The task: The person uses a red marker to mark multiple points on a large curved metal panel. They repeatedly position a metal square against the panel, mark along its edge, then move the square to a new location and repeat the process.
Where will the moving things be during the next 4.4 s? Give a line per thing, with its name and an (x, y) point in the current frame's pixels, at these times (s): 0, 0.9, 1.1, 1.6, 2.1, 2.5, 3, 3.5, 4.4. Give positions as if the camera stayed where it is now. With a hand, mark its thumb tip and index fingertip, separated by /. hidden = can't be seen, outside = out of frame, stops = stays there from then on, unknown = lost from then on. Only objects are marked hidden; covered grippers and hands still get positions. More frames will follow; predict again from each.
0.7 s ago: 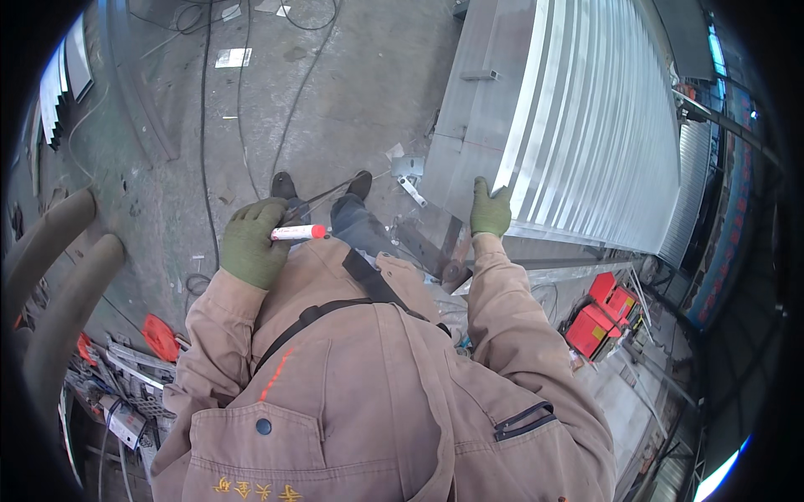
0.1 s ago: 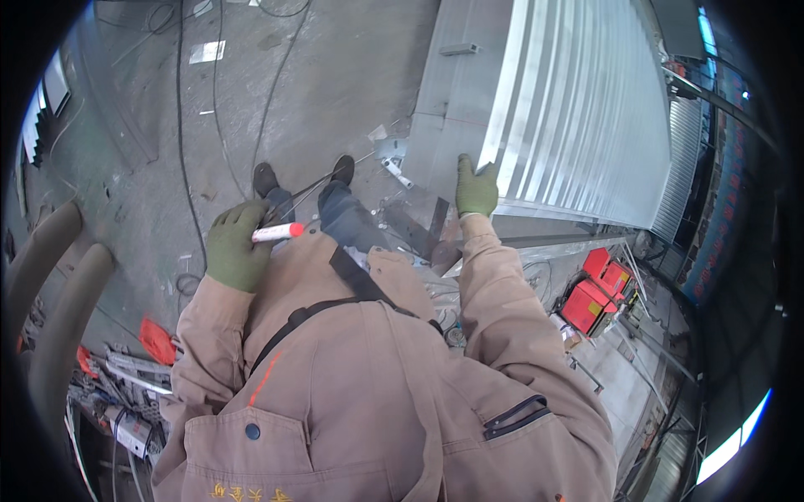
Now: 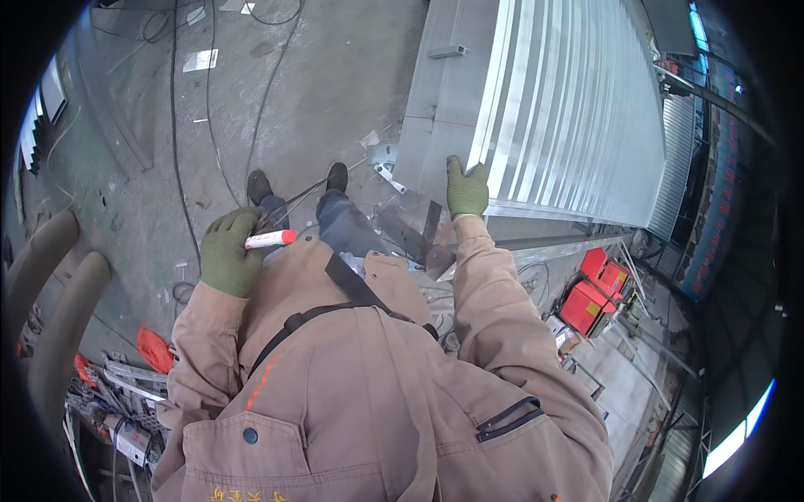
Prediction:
red and white marker: (270, 238) (207, 220) (191, 173) (206, 34) (219, 8) outside hidden hidden hidden
thin metal square: (305, 195) (227, 162) (222, 110) outside outside outside outside hidden hidden
left hand: (259, 235)/(257, 216) (205, 221)/(195, 203) (200, 178)/(191, 163) (209, 43)/(202, 48) (225, 12)/(213, 23) outside unknown
right hand: (451, 159)/(468, 171) (455, 157)/(470, 163) (486, 126)/(498, 126) outside outside outside unknown

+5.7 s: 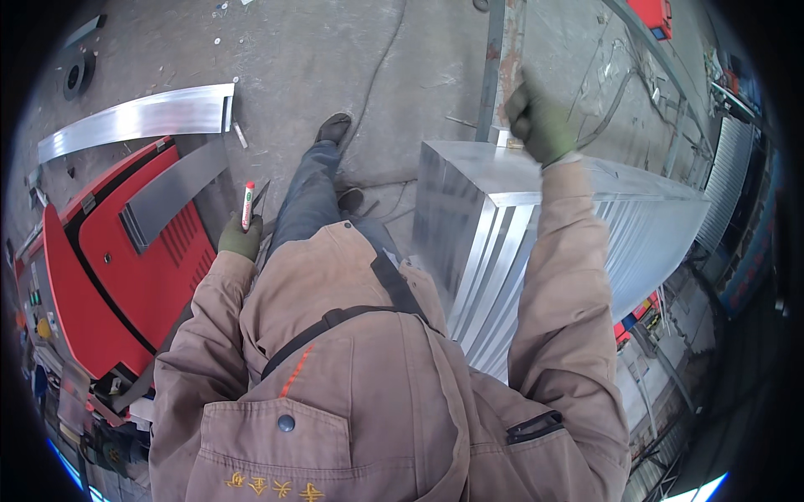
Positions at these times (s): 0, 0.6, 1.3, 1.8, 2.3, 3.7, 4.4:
red and white marker: (247, 206) (417, 125) (480, 140) (404, 172) (423, 285) (478, 311) (473, 325)
thin metal square: (260, 201) hidden hidden hidden hidden (330, 155) (367, 207)
left hand: (256, 218)/(249, 218) (427, 158)/(407, 157) (490, 171)/(471, 157) (417, 198)/(403, 194) (412, 298)/(405, 285) (336, 174)/(326, 172) (343, 234)/(332, 223)
right hand: (513, 75)/(513, 108) (492, 169)/(495, 170) (507, 168)/(500, 177) (526, 189)/(517, 173) (405, 303)/(410, 282) (487, 308)/(479, 304) (481, 325)/(474, 319)

